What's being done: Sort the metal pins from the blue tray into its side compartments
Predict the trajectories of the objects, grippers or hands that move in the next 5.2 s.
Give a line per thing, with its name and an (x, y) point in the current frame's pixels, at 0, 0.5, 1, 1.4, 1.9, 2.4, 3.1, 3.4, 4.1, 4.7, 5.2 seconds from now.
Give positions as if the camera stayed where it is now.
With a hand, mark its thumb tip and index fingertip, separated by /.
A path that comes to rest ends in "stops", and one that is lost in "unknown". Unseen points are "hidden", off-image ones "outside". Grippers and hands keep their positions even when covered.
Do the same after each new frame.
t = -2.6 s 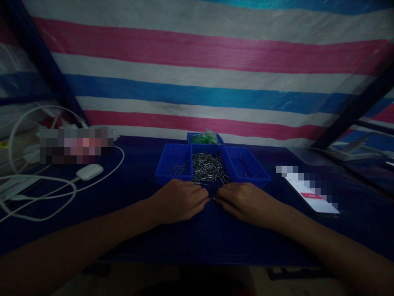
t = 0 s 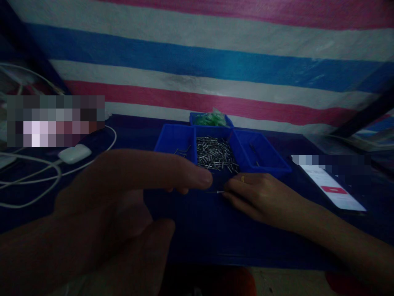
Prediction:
thin metal pin: (217, 192) (214, 192) (215, 189) (214, 191) (214, 187) (216, 188) (218, 181) (219, 193) (233, 161) hidden hidden
thin metal pin: hidden hidden hidden hidden hidden hidden hidden hidden (211, 176) (211, 176) (216, 186)
right hand: (227, 195)/(232, 199) (226, 195)/(230, 199) (227, 194)/(230, 197) (225, 194)/(229, 198) (224, 191)/(224, 196) (225, 193)/(226, 198) (232, 183)/(227, 185) (227, 196)/(228, 200) (243, 166)/(237, 167) (260, 141)/(257, 140) (223, 191)/(220, 188)

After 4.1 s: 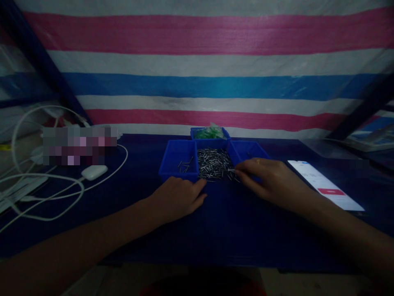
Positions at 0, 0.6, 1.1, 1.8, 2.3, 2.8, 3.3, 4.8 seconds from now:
thin metal pin: (212, 182) (212, 182) (217, 193) (214, 195) (216, 195) (224, 208) (218, 211) (221, 197)
left hand: (205, 196)/(202, 186) (203, 196)/(203, 188) (211, 202)/(206, 200) (211, 201)/(210, 198) (214, 198)/(216, 198) (219, 211)/(228, 210) (214, 214)/(215, 212) (212, 202)/(207, 202)
right hand: (240, 175)/(236, 175) (255, 151)/(253, 150) (225, 198)/(223, 196) (223, 199)/(227, 206) (231, 203)/(235, 210) (230, 208)/(233, 215) (229, 209)/(229, 212) (233, 202)/(234, 206)

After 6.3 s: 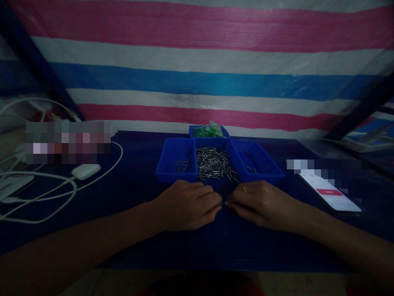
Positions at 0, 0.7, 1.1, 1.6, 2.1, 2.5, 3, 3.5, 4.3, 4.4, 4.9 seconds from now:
thin metal pin: (225, 203) hidden hidden (223, 202) (224, 194) (223, 195) (222, 192) (224, 188) (239, 192) (239, 192) (241, 195)
left hand: (217, 207)/(213, 204) (217, 215)/(228, 211) (219, 219)/(222, 217) (217, 206)/(214, 202) (216, 206)/(225, 187) (215, 206)/(223, 191) (214, 201)/(219, 186) (213, 198)/(219, 188) (211, 205)/(235, 195) (212, 207)/(234, 197) (208, 208)/(231, 201)
right hand: (233, 206)/(235, 210) (233, 214)/(231, 218) (230, 215)/(234, 217) (232, 209)/(230, 209) (234, 197)/(235, 201) (234, 197)/(234, 201) (235, 194)/(233, 197) (237, 192)/(232, 192) (247, 194)/(240, 196) (247, 195)/(241, 197) (254, 196)/(246, 199)

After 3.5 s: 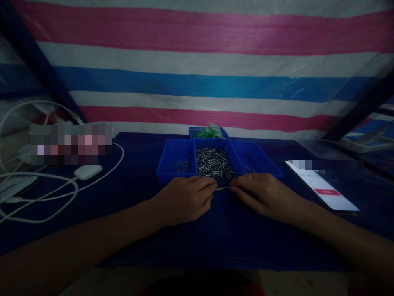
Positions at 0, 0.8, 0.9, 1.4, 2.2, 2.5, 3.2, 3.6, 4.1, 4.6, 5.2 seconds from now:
thin metal pin: (223, 188) (238, 192) (238, 192) (239, 194) (240, 213) (235, 213) (225, 202) (221, 196) (243, 152) hidden hidden
left hand: (212, 198)/(218, 188) (210, 205)/(233, 195) (211, 207)/(232, 197) (207, 207)/(230, 200) (201, 225)/(224, 221) (210, 220)/(222, 211) (214, 207)/(211, 204) (215, 201)/(209, 197) (211, 203)/(206, 200) (210, 203)/(203, 203) (210, 203)/(203, 203)
right hand: (235, 191)/(231, 192) (245, 193)/(239, 196) (245, 194)/(239, 196) (252, 195)/(244, 199) (258, 210)/(248, 213) (253, 210)/(243, 212) (242, 204)/(234, 203) (237, 200)/(232, 200) (253, 158)/(254, 158) (234, 198)/(223, 187) (232, 201)/(223, 184)

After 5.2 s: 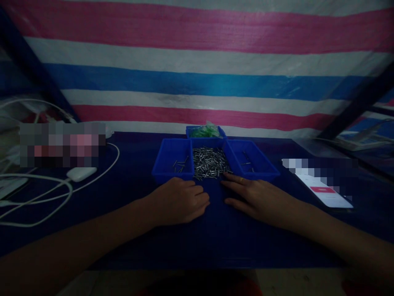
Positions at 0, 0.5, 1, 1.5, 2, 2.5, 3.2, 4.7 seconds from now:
left hand: (206, 203)/(200, 203) (205, 203)/(199, 203) (206, 204)/(199, 203) (206, 204)/(199, 204) (206, 205)/(199, 205) (206, 204)/(199, 204) (205, 205)/(200, 204) (215, 211)/(204, 207)
right hand: (228, 200)/(220, 183) (232, 194)/(222, 184) (231, 195)/(221, 185) (232, 196)/(221, 188) (231, 198)/(218, 186) (231, 199)/(217, 187) (230, 201)/(217, 189) (230, 207)/(217, 205)

